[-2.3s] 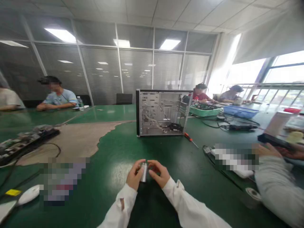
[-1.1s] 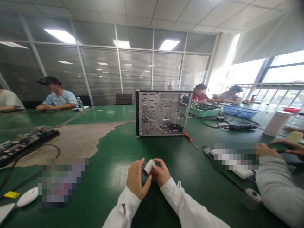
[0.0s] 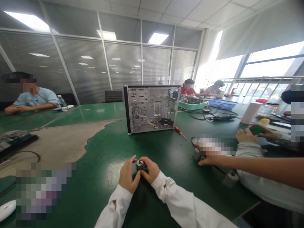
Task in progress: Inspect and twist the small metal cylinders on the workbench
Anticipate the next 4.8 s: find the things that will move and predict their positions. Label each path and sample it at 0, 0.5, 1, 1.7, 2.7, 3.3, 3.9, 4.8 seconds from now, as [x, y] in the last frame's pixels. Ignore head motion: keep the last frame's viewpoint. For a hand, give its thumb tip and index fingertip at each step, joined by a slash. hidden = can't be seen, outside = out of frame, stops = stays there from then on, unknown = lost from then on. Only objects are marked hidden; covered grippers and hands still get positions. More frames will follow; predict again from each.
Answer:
small metal cylinder: [140, 167] [140, 166] [138, 167] [139, 166] [132, 164] stops
left hand: [138, 171]/[136, 157] [139, 172]/[138, 158] [139, 169]/[138, 158] [139, 169]/[137, 157] [132, 169]/[129, 158] stops
right hand: [143, 172]/[139, 162] [144, 171]/[140, 158] [142, 167]/[139, 161] [148, 157]/[147, 156] [160, 159]/[155, 155] stops

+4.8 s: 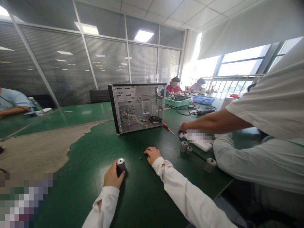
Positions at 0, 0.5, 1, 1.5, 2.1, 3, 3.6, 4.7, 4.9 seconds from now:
small metal cylinder: [121, 166] [121, 166] [121, 166] [129, 169] [187, 180] [217, 171] stops
left hand: [122, 171]/[119, 160] [122, 171]/[119, 160] [122, 171]/[119, 160] [129, 175]/[130, 162] [133, 173]/[135, 164] stops
right hand: [149, 157]/[144, 154] [149, 159]/[142, 154] [144, 162]/[138, 159] [131, 178]/[129, 161] [189, 186]/[187, 173] [156, 181]/[151, 163] [141, 167]/[135, 159] [223, 167]/[223, 165] [220, 166]/[220, 164]

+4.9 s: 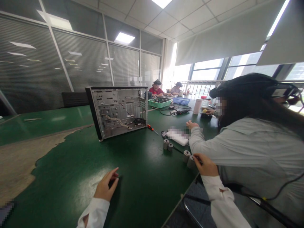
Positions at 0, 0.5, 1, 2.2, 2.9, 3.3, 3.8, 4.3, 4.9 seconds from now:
small metal cylinder: [186, 156] [186, 156] [186, 156] [185, 155] [134, 163] [110, 173] [110, 172] [111, 172] [113, 175]
left hand: [117, 178]/[118, 169] [117, 178]/[118, 169] [116, 178]/[118, 169] [117, 178]/[118, 170] [117, 180]/[117, 168] [114, 180]/[110, 167] [114, 177]/[114, 166] [114, 178]/[113, 167] [109, 174]/[112, 167]
right hand: [194, 157]/[194, 155] [193, 159]/[193, 158] [190, 157]/[191, 150] [183, 152]/[184, 149] [135, 165]/[133, 155] [113, 178]/[110, 161] [117, 173]/[112, 166] [114, 173]/[110, 168] [117, 165]/[117, 166]

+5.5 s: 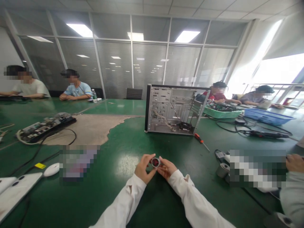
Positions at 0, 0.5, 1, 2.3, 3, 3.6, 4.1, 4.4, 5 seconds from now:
small metal cylinder: [156, 163] [151, 161] [152, 161] [150, 155] [153, 159] [154, 162] [156, 164] [157, 164] [145, 157]
left hand: [155, 169]/[156, 156] [153, 163]/[149, 157] [154, 161]/[150, 163] [150, 158]/[144, 152] [155, 161]/[151, 157] [154, 166]/[154, 158] [157, 168]/[158, 161] [159, 169]/[159, 162] [147, 160]/[144, 154]
right hand: [160, 157]/[160, 160] [159, 160]/[159, 160] [156, 165]/[158, 155] [157, 169]/[153, 154] [156, 163]/[156, 155] [158, 168]/[154, 156] [159, 163]/[155, 160] [160, 160]/[158, 158] [170, 161]/[168, 156]

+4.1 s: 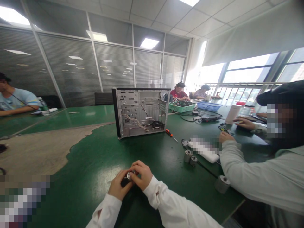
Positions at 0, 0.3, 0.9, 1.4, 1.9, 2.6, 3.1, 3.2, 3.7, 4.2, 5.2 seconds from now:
small metal cylinder: [222, 184] [222, 184] [222, 184] [222, 184] [222, 184] [222, 184] [222, 184] [222, 184] [203, 168] stops
small metal cylinder: [128, 177] [129, 176] [117, 172] [117, 173] [120, 173] [185, 195] [242, 198] [237, 194] [212, 174] stops
left hand: [132, 180]/[132, 171] [133, 180]/[133, 172] [120, 174]/[117, 168] [119, 176]/[116, 168] [122, 177]/[120, 168] [131, 182]/[134, 174] stops
right hand: [132, 175]/[128, 172] [133, 171]/[130, 169] [146, 166]/[143, 161] [153, 162]/[146, 158] [140, 168]/[136, 157] [184, 201]/[182, 183] [236, 196]/[240, 184] [229, 191]/[234, 179] [203, 172]/[207, 165] [163, 186]/[158, 169] [172, 175]/[165, 174]

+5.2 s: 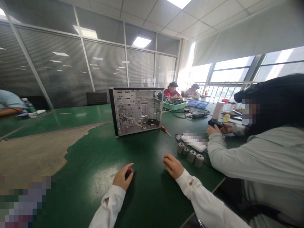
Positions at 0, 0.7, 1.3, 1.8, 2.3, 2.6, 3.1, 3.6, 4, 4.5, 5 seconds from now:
small metal cylinder: [191, 156] [191, 156] [191, 156] [181, 149] [129, 165] [129, 165] [128, 165] [124, 166] [120, 166] [126, 169] [131, 165]
left hand: [131, 173]/[133, 165] [131, 173]/[134, 165] [131, 173]/[133, 165] [131, 175]/[134, 166] [123, 171]/[122, 159] [130, 169]/[127, 158] [130, 167]/[130, 160] [121, 166]/[117, 162] [117, 165]/[118, 164] [121, 165]/[124, 167] [124, 166]/[127, 168]
right hand: [168, 163]/[162, 163] [201, 155]/[201, 154] [192, 157]/[193, 147] [178, 154]/[178, 144] [131, 172]/[131, 153] [136, 170]/[132, 154] [135, 171]/[132, 156] [135, 172]/[130, 158] [132, 176]/[128, 163] [133, 172]/[130, 159] [133, 169]/[132, 159]

